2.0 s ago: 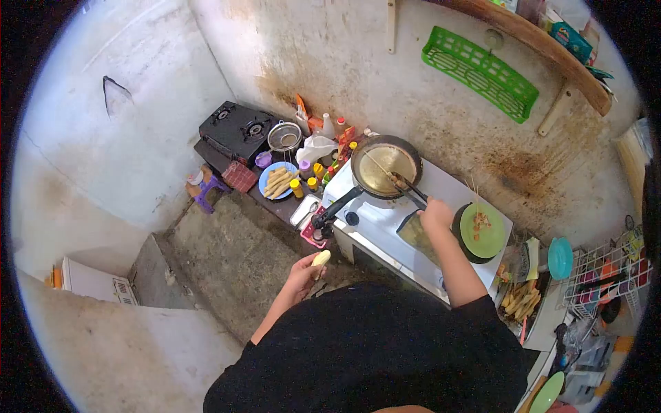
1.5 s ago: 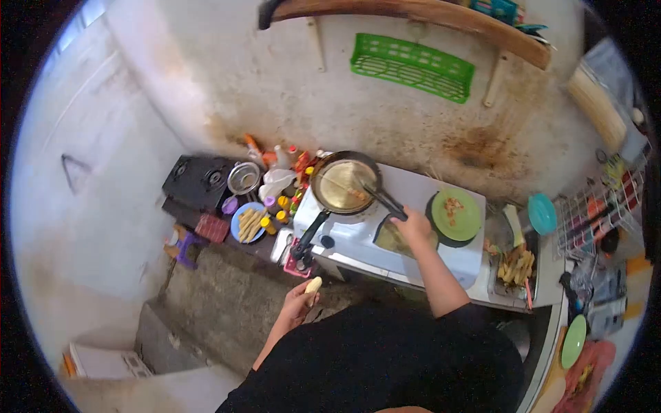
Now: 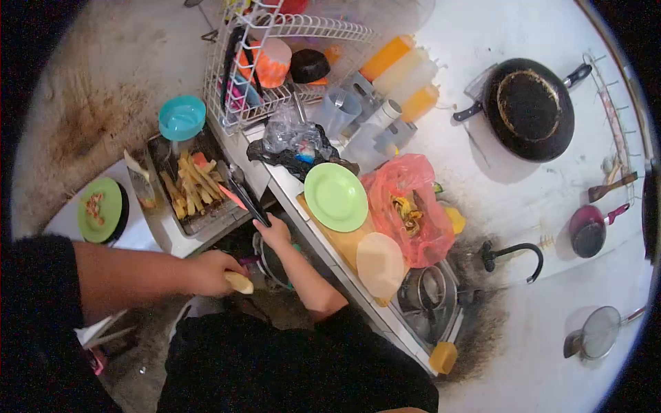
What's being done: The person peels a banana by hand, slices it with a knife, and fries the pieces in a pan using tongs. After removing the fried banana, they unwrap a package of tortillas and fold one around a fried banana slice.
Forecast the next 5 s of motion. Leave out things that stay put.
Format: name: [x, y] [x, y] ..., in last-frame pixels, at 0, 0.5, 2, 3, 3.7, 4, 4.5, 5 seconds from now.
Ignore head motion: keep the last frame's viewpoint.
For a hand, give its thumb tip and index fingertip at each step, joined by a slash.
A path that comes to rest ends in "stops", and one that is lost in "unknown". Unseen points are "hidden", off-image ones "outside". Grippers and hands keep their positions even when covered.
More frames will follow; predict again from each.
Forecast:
black-handled metal tongs: [246, 194] [210, 181] [208, 174] stops
large steel kitchen knife: [297, 101] [297, 101] [335, 128] [388, 218] [374, 204] [364, 191] [353, 181] [343, 184]
peeled banana: [238, 281] [200, 204] [260, 141] [393, 209] [386, 199] [371, 183] [354, 171] [339, 173]
left hand: [231, 289]/[241, 279] [197, 210]/[204, 201] [262, 134]/[267, 131] [393, 195]/[399, 192] [388, 187]/[394, 182] [373, 171]/[379, 171] [356, 158]/[366, 162] [339, 154]/[351, 158]
right hand: [254, 222]/[268, 211] [223, 187]/[235, 181] [338, 162]/[346, 155] [395, 280]/[407, 262] [378, 267]/[394, 250] [365, 254]/[380, 237] [352, 240]/[367, 223] [342, 235]/[355, 220]

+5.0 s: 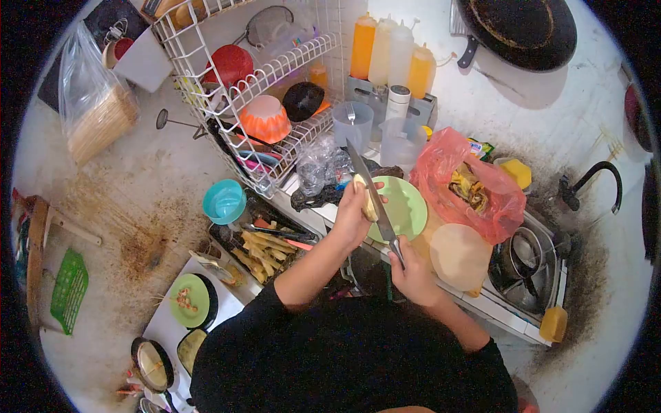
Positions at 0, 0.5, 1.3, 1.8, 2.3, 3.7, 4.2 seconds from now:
large steel kitchen knife: [377, 203] [376, 208] [382, 199] [389, 192] [393, 194] [393, 217] [393, 230]
peeled banana: [365, 197] [368, 207] [375, 192] [382, 177] [385, 176] [381, 198] [376, 208]
left hand: [355, 181]/[371, 176] [347, 173]/[381, 174] [359, 163]/[382, 166] [388, 169]/[390, 167] [394, 171]/[393, 166] [370, 181]/[385, 183] [370, 194]/[378, 197]
right hand: [392, 256]/[401, 235] [391, 265]/[402, 245] [392, 241]/[400, 226] [393, 237]/[402, 222] [399, 231]/[405, 217] [401, 239]/[396, 236] [406, 245]/[399, 247]

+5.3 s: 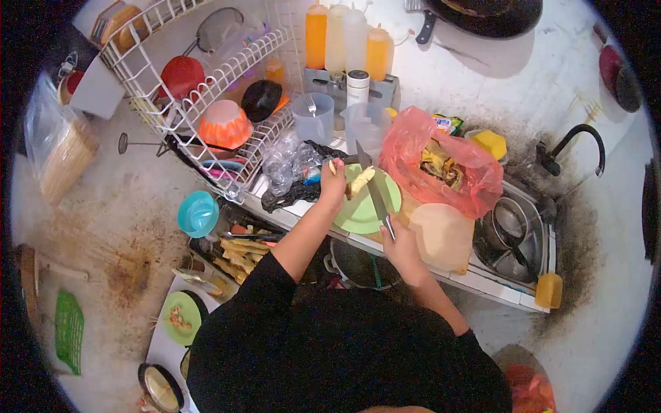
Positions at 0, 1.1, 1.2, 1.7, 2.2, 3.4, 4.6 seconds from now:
large steel kitchen knife: [376, 194] [383, 229] [379, 229] [367, 222] [362, 216] [391, 215] [410, 205]
peeled banana: [340, 178] [345, 196] [345, 196] [343, 200] [341, 198] [357, 195] [353, 182]
peeled banana half: [362, 180] hidden hidden [364, 202] stops
left hand: [341, 163]/[341, 162] [335, 215]/[338, 206] [336, 215]/[340, 205] [336, 226]/[341, 209] [336, 227]/[341, 209] [345, 206]/[356, 189] [356, 176]/[353, 169]
right hand: [385, 229]/[389, 217] [400, 264]/[404, 257] [392, 262]/[398, 256] [380, 257]/[388, 254] [382, 251]/[387, 243] [413, 252]/[415, 240] [432, 250]/[431, 231]

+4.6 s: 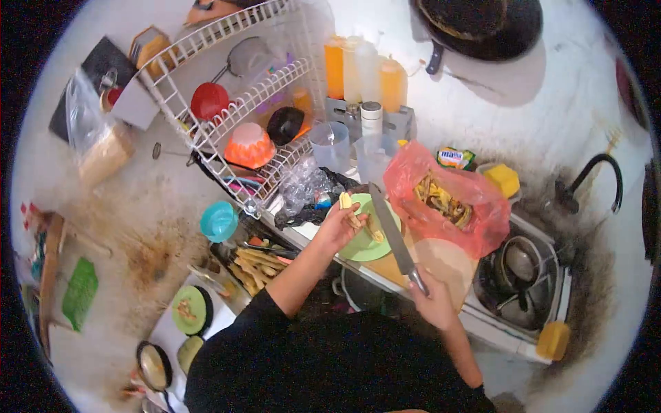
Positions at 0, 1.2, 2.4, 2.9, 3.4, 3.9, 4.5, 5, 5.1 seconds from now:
large steel kitchen knife: [396, 237] [428, 251] [411, 255] [399, 254] [383, 246] [364, 242] [372, 254] [371, 245] [366, 245]
peeled banana: [349, 211] [415, 237] [386, 228] [380, 226] [364, 218] [346, 218] [351, 225] stops
left hand: [351, 205]/[352, 198] [403, 213]/[423, 213] [370, 209]/[395, 207] [364, 213]/[376, 212] [350, 206]/[372, 204] [333, 204]/[356, 197] [336, 212]/[359, 209] [351, 210]/[362, 208] [347, 207]/[362, 205]
right hand: [411, 285]/[415, 266] [442, 298]/[447, 278] [429, 281]/[422, 266] [420, 276]/[409, 270] [393, 273]/[388, 265] [386, 287]/[389, 269] [391, 272]/[381, 266] [386, 283]/[385, 265] [383, 288]/[388, 269]

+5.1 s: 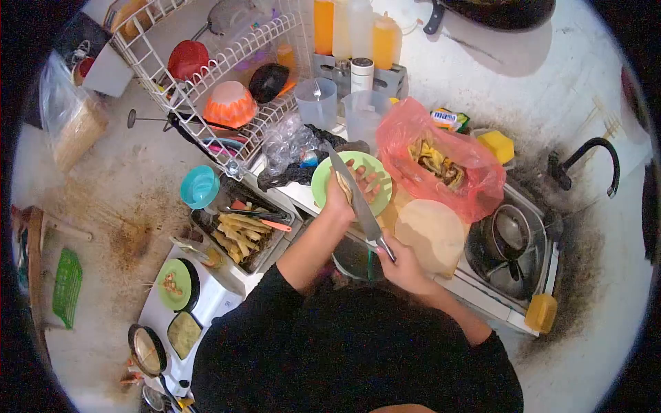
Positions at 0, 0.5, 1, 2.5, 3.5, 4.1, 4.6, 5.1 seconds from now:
large steel kitchen knife: [359, 204] [354, 213] [374, 215] [446, 236] [405, 212] [368, 169] [370, 145] [345, 161]
peeled banana: [344, 185] [336, 180] [344, 181] [435, 232] [433, 223] stops
left hand: [336, 164]/[353, 163] [320, 170]/[339, 169] [322, 172]/[332, 168] [439, 232]/[433, 233] [366, 190]/[368, 173] [292, 171]/[295, 164] [346, 134]/[348, 124] [300, 157]/[302, 146]
right hand: [378, 251]/[382, 230] [374, 233]/[365, 228] [393, 236]/[379, 228] [473, 274]/[474, 259] [437, 250]/[434, 235] [390, 190]/[379, 178] [359, 151]/[356, 144] [367, 143]/[370, 142]

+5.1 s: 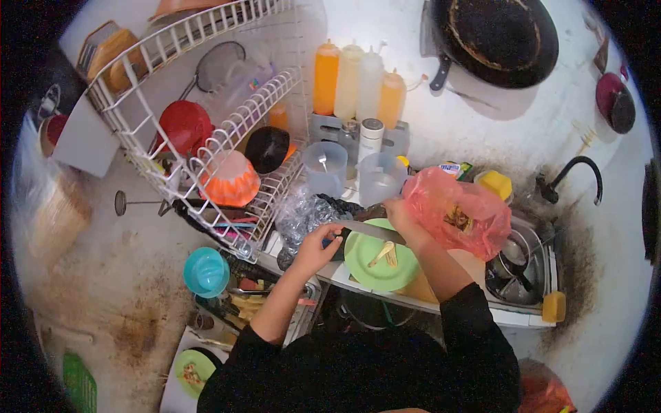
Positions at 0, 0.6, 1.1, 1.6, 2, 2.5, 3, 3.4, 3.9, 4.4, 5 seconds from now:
large steel kitchen knife: [369, 229] [398, 239] stops
dark brown plastic packet: [376, 212] [427, 245] [477, 289] [479, 275] [474, 270] [473, 270] [474, 273] [472, 274] [482, 279] [479, 281] [473, 284]
left hand: [340, 240]/[339, 227] [419, 271]/[412, 238] [470, 303]/[467, 299] [444, 295]/[440, 285] [438, 302]/[437, 294] [456, 292]/[456, 283] [459, 278]/[461, 267] [454, 275]/[456, 267] [456, 274]/[456, 269] [446, 288]/[452, 266] [440, 303]/[448, 293]
right hand: [384, 207]/[385, 204] [438, 226]/[435, 224] [482, 281]/[477, 276] [473, 271]/[476, 265] [468, 266]/[470, 260] [468, 265]/[469, 258] [466, 269]/[467, 261] [464, 272]/[466, 259] [475, 276]/[481, 267] [471, 278]/[477, 267] [467, 279]/[471, 273]

